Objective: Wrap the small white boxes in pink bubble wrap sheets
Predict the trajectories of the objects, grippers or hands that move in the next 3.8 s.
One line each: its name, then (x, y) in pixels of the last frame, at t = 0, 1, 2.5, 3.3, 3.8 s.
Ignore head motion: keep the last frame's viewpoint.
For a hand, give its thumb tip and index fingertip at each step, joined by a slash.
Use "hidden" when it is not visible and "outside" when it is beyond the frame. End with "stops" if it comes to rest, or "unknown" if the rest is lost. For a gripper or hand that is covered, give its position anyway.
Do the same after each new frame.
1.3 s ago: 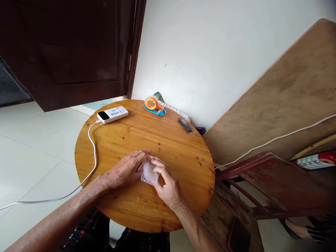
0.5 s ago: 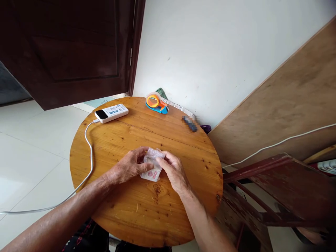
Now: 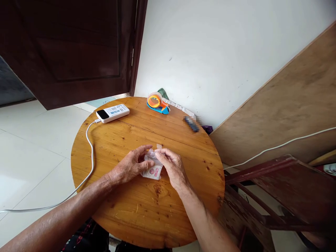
small white box with red logo: (153, 170) (153, 163) stops
left hand: (154, 162)/(152, 147) (152, 158)/(149, 142) (152, 156)/(153, 148) (152, 157)/(151, 146) (144, 159)/(150, 150)
right hand: (155, 152)/(153, 153) (154, 148)/(153, 149) (156, 166)/(150, 162) (163, 161)/(160, 166) (163, 160)/(157, 156)

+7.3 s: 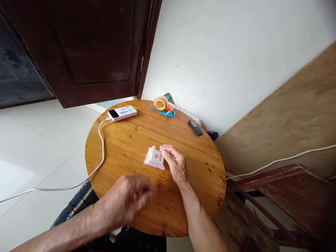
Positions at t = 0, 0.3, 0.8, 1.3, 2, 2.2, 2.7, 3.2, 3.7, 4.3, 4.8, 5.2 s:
pink bubble wrap sheet: (154, 158) (157, 158) (155, 157) (158, 159) (161, 157) (161, 158) (157, 166) (160, 155) (160, 156) (159, 149) (162, 150) (151, 162)
small white box with red logo: (156, 158) (158, 158) (158, 160) (158, 161) (160, 164) (160, 166) (159, 163) (158, 160) stops
left hand: (148, 180)/(151, 182) (155, 158)/(152, 146) (156, 157)/(152, 147) (157, 166)/(155, 142) (161, 161)/(161, 155) (159, 154)/(158, 149) (155, 153)/(157, 145) (149, 148)/(149, 137) (151, 153)/(149, 153) (140, 141)/(136, 139) (144, 159)/(154, 143) (139, 210)/(151, 217)
right hand: (163, 151)/(160, 152) (164, 151)/(160, 151) (162, 154)/(159, 153) (167, 148)/(164, 149) (173, 134)/(171, 137) (176, 134)/(174, 134) (161, 148)/(165, 154) (175, 143)/(175, 148) (175, 142)/(175, 148) (179, 143)/(178, 149) stops

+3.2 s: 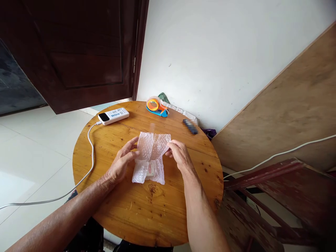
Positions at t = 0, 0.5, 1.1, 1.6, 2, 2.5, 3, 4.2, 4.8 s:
pink bubble wrap sheet: (151, 157) (152, 158) (150, 151) (154, 152) (144, 165) (150, 170) (147, 169) (150, 163) (148, 160)
small white box with red logo: (150, 169) (150, 169) (150, 169) (150, 169) (150, 169) (150, 169) (175, 149) (194, 165) (194, 165)
left hand: (139, 151)/(140, 139) (141, 155)/(140, 156) (130, 143)/(126, 142) (134, 162)/(145, 145) (126, 219)/(139, 226) (143, 170)/(148, 152) (141, 187)/(141, 156) (146, 160)/(146, 144) (144, 153)/(140, 141)
right hand: (168, 143)/(168, 149) (167, 143)/(167, 148) (172, 143)/(172, 149) (172, 144)/(170, 150) (171, 144)/(171, 150) (160, 150)/(160, 144) (173, 154)/(170, 142) (162, 148)/(162, 143) (160, 151)/(158, 143)

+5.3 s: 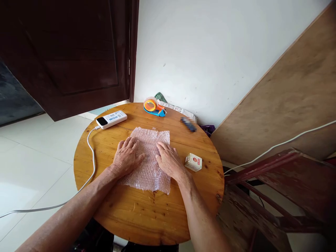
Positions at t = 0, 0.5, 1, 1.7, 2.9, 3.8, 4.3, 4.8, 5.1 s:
pink bubble wrap sheet: (148, 160) (148, 159) (147, 159) (147, 159) (142, 158) (149, 149) (151, 147) (145, 146) (144, 149)
small white box with red logo: (194, 162) (194, 162) (194, 162) (194, 162) (149, 160) (149, 159) (151, 159) (149, 159) (149, 162)
left hand: (144, 153)/(139, 141) (143, 152)/(140, 141) (145, 168)/(148, 154) (156, 202)/(159, 182) (136, 184)/(139, 179) (138, 158)/(141, 161) (144, 159)/(144, 156) (146, 156)/(144, 159) (145, 157)/(143, 161)
right hand: (158, 154)/(155, 145) (163, 152)/(159, 145) (163, 153)/(158, 145) (193, 166)/(192, 155) (151, 166)/(147, 154) (158, 162)/(155, 149) (157, 158)/(157, 161) (156, 157)/(155, 160) (155, 156)/(155, 161)

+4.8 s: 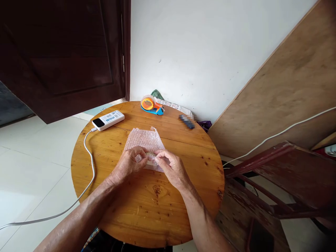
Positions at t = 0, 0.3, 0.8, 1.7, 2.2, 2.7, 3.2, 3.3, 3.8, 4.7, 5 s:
pink bubble wrap sheet: (146, 148) (145, 151) (149, 151) (151, 154) (150, 153) (149, 152) (146, 150) (143, 150) (141, 150) (150, 149) (152, 150)
small white box with red logo: (151, 160) (151, 164) (149, 163) (150, 164) (151, 163) (151, 164) (144, 162) (142, 164) hidden hidden hidden
left hand: (147, 157)/(145, 161) (146, 158)/(144, 163) (143, 160)/(142, 163) (146, 161)/(142, 164) (143, 162)/(142, 162) (143, 162)/(142, 162) (141, 160)/(140, 158) (133, 157)/(134, 151) (125, 160)/(121, 159) (147, 166)/(153, 162) (148, 165)/(151, 168)
right hand: (157, 158)/(157, 162) (156, 157)/(156, 162) (155, 167)/(155, 153) (161, 154)/(157, 151) (159, 159)/(159, 157) (160, 154)/(159, 153) (150, 164)/(147, 165) (150, 165)/(145, 163) (151, 164)/(144, 165) (157, 166)/(148, 154) (157, 166)/(151, 151)

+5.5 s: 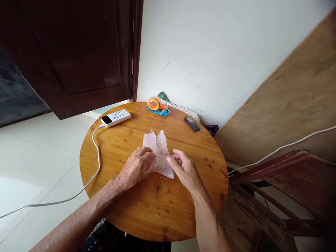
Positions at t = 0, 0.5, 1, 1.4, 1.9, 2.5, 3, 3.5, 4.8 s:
pink bubble wrap sheet: (158, 153) (157, 151) (155, 150) (151, 148) (152, 146) (155, 150) (156, 149) stops
left hand: (152, 160)/(156, 158) (152, 161)/(156, 159) (153, 161)/(157, 160) (153, 162)/(155, 155) (155, 161)/(153, 156) (152, 164)/(153, 150) (151, 165)/(157, 158) (151, 164)/(160, 153) (151, 165)/(161, 159)
right hand: (169, 157)/(171, 150) (164, 159)/(165, 164) (159, 155)/(160, 160) (156, 163)/(151, 160) (160, 167)/(151, 159) (167, 156)/(159, 149) (163, 155)/(158, 159) (161, 153)/(153, 150) (159, 139)/(161, 139)

